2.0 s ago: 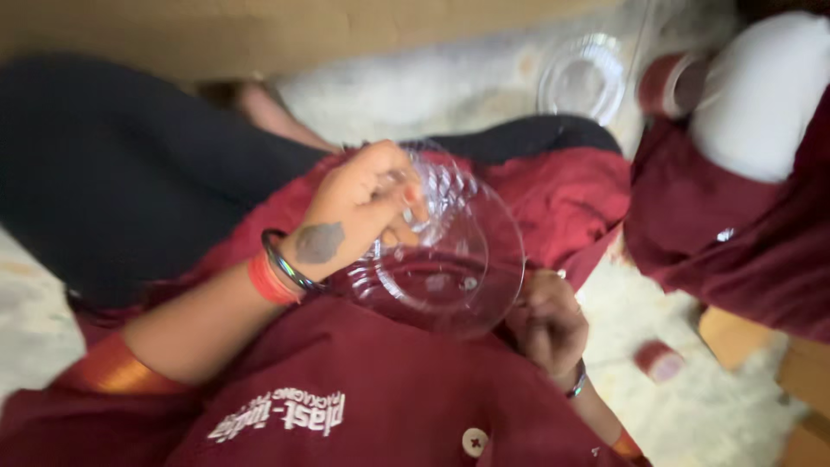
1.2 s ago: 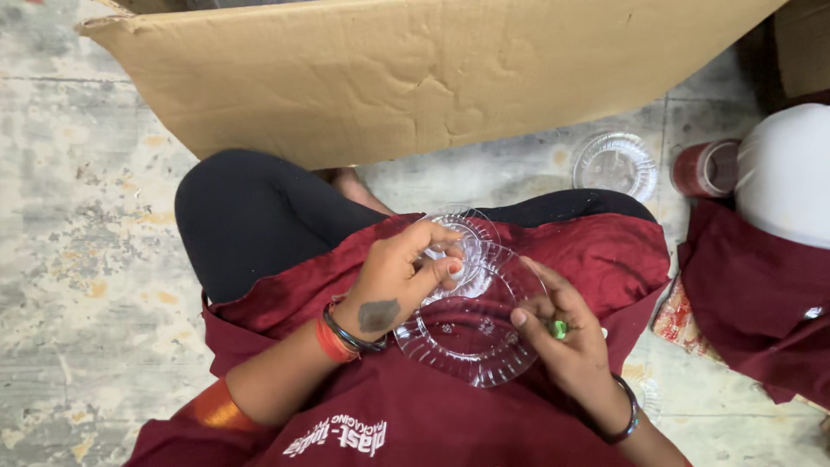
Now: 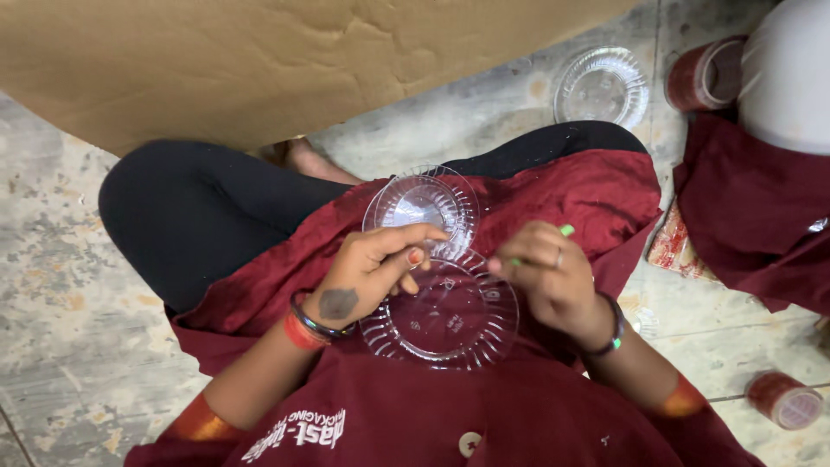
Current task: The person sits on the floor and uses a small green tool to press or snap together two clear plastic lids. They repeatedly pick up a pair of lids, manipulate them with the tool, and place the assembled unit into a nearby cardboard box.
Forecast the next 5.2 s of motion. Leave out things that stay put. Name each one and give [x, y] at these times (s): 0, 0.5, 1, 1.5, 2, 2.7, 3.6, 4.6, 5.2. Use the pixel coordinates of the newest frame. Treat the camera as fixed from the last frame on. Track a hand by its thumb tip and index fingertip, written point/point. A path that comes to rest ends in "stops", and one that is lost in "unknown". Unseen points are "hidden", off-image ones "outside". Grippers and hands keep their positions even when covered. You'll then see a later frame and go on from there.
clear plastic plate: [440, 309] [433, 311] [426, 273] [418, 324] [427, 308] [415, 299] [406, 301] [447, 304] [454, 309]
small green cutter: [542, 245] [544, 277] [510, 284] [498, 241] [515, 249] [523, 275] [498, 304] [547, 244] [552, 238]
left hand: [418, 254]/[440, 234] [404, 260]/[422, 241] [373, 245]/[366, 209] [419, 254]/[420, 249] [428, 247]/[434, 253] [397, 234]/[404, 239] [372, 237]/[398, 218] [463, 254]/[459, 255] [466, 257]/[462, 259]
right hand: [517, 266]/[497, 264] [520, 285]/[503, 285] [480, 293]/[489, 236] [502, 234]/[475, 219] [498, 281]/[469, 281] [503, 297]/[477, 290] [464, 308]/[460, 250] [525, 284]/[507, 281] [531, 266]/[505, 263]

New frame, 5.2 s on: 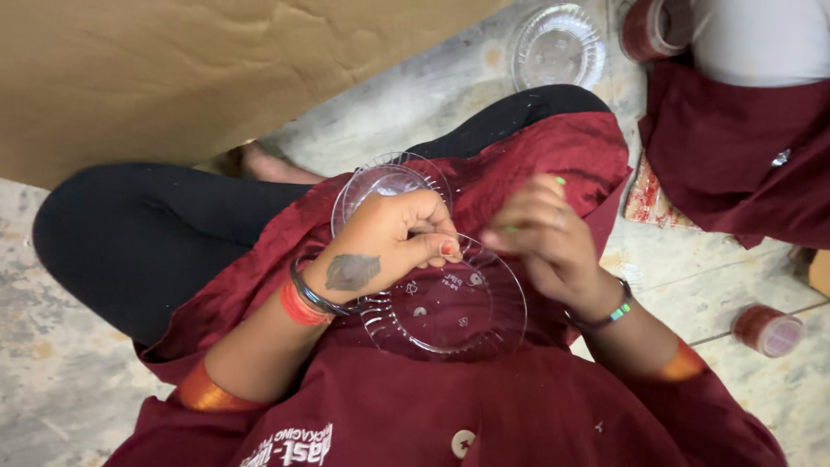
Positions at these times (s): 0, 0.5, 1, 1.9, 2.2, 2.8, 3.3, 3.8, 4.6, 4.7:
clear plastic plate: [444, 297] [442, 291] [431, 266] [428, 290] [413, 298] [412, 249] [398, 295] [388, 298] [395, 303] [394, 304]
small green cutter: [534, 208] [538, 250] [529, 248] [523, 243] [521, 241] [509, 239] [461, 198] [478, 237] [456, 237] [446, 235]
left hand: [448, 241]/[445, 244] [456, 233]/[450, 235] [398, 220]/[403, 189] [423, 245]/[424, 235] [401, 251]/[402, 242] [375, 241]/[352, 188] [385, 229]/[392, 219] [359, 236]/[370, 230] [371, 242]/[382, 235] [372, 240]/[381, 234]
right hand: [517, 241]/[489, 241] [552, 271]/[547, 215] [543, 252]/[526, 209] [518, 251]/[484, 242] [499, 271]/[474, 271] [464, 236]/[458, 183] [469, 194]/[439, 182] [446, 276]/[434, 273] [474, 238]/[457, 235] [462, 235]/[443, 232]

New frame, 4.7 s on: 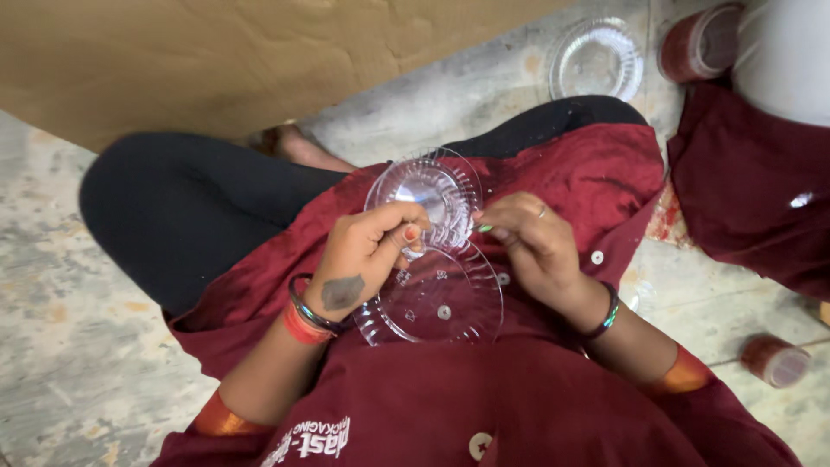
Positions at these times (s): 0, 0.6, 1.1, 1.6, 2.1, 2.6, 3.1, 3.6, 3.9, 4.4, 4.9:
clear plastic plate: [429, 293] [430, 291] [420, 303] [454, 270] [458, 284] [453, 279] [460, 293] [445, 289] [446, 274] [446, 253] [457, 297]
small green cutter: [488, 230] [548, 265] [538, 285] [540, 256] [529, 232] [561, 256] [559, 250] [542, 255] [548, 206] [547, 211] [586, 258]
left hand: [413, 227]/[422, 222] [415, 225]/[426, 226] [395, 243]/[405, 241] [396, 236]/[390, 201] [462, 227]/[452, 221] [445, 217]/[449, 217] [467, 238]/[458, 243] [426, 229]/[428, 237] [449, 189]/[447, 194] [430, 205]/[430, 205] [440, 234]/[443, 236]
right hand: [503, 231]/[487, 226] [506, 298]/[501, 293] [491, 312]/[493, 308] [497, 254]/[498, 203] [532, 238]/[518, 220] [522, 304]/[508, 297] [531, 281]/[511, 278] [497, 298]/[486, 291] [492, 241]/[474, 229] [501, 235]/[476, 221] [520, 285]/[509, 282]

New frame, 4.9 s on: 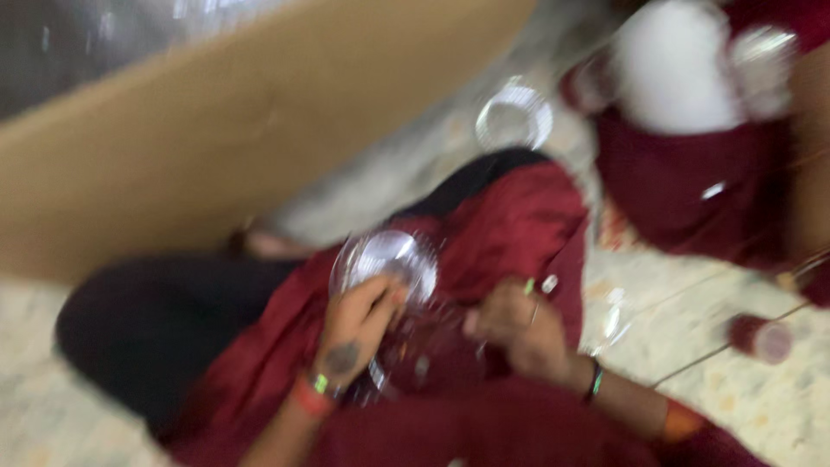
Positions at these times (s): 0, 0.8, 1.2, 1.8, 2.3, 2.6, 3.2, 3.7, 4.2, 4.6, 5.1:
clear plastic plate: [428, 350] [419, 293] [425, 304] [453, 336] [462, 352] [457, 346] [441, 346] [444, 247] [457, 262] [467, 337] [435, 323]
small green cutter: [527, 288] [493, 291] [488, 279] [478, 242] [554, 236] [551, 239] [545, 245] [541, 249] [555, 230] [478, 247] [559, 275]
left hand: [398, 294]/[403, 295] [353, 278]/[352, 249] [385, 258]/[398, 232] [405, 281]/[405, 265] [429, 295]/[429, 291] [419, 288]/[417, 287] [392, 294]/[391, 295] [365, 258]/[347, 221] [397, 237]/[395, 206] [468, 276]/[457, 280] [412, 253]/[417, 258]
right hand: [478, 326]/[464, 326] [465, 299]/[457, 245] [459, 287]/[447, 241] [492, 245]/[476, 237] [520, 289]/[506, 288] [527, 291]/[525, 292] [521, 314]/[514, 309] [507, 252]/[519, 201] [592, 221]/[554, 170] [484, 252]/[469, 242] [547, 300]/[533, 304]

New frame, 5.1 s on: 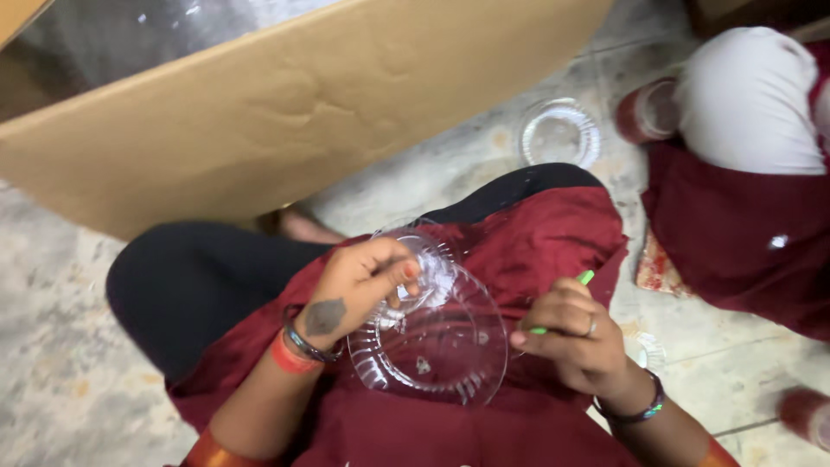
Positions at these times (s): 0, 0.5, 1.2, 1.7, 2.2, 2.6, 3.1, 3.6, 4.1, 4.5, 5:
clear plastic plate: [427, 331] [553, 130] [558, 134] stops
clear plastic plate: [412, 266] [412, 266] [412, 266] [412, 266] [404, 278] [430, 358] [438, 372] [458, 378] [467, 377] [470, 386] [463, 374]
small green cutter: [560, 305] [684, 197] [676, 191] [697, 191] [599, 212] [494, 270] [491, 301] [515, 303] [539, 305] [559, 307] [563, 309]
left hand: [414, 258]/[419, 264] [538, 99]/[529, 87] [556, 121]/[537, 93] [539, 145]/[510, 125] [372, 244]/[375, 241] [434, 285]/[429, 272] [441, 312]/[438, 305] [474, 321]/[465, 310] [482, 319]/[474, 312] [496, 331]/[488, 321] [479, 315]/[473, 309]
right hand: [545, 330]/[526, 331] [690, 156]/[704, 145] [660, 172]/[672, 162] [704, 188]/[697, 177] [594, 215]/[585, 199] [501, 279]/[492, 262] [496, 310]/[467, 306] [529, 304]/[506, 303] [545, 306]/[519, 303] [539, 347]/[527, 348] [544, 343]/[531, 343]

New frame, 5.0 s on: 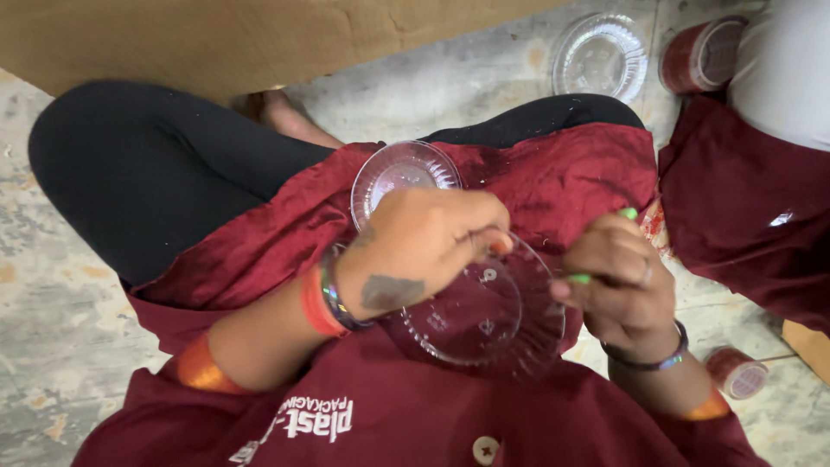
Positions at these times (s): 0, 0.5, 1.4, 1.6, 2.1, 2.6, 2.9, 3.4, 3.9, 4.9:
clear plastic plate: [480, 305] [495, 320] [482, 323] [489, 314] hidden [466, 299] [462, 274] [436, 238] [437, 245] [444, 231]
small green cutter: [599, 250] [566, 249] [584, 249] [578, 248] [561, 246] [526, 220] [564, 237] [564, 256] [566, 257] [534, 272]
left hand: [508, 245]/[501, 237] [534, 267]/[518, 252] [484, 235]/[484, 238] [481, 236]/[486, 241] [448, 198]/[453, 197] [461, 216]/[469, 212] [449, 225]/[468, 225] [435, 210]/[446, 213] [448, 223]/[460, 222] [379, 181]/[393, 188]
right hand: [566, 283]/[557, 281] [563, 252]/[549, 249] [554, 269]/[545, 271] [567, 271]/[553, 267] [560, 250]/[567, 237] [525, 227]/[520, 215] [531, 267]/[524, 267] [505, 292]/[509, 287] [508, 285]/[535, 292] [525, 286]/[537, 260]

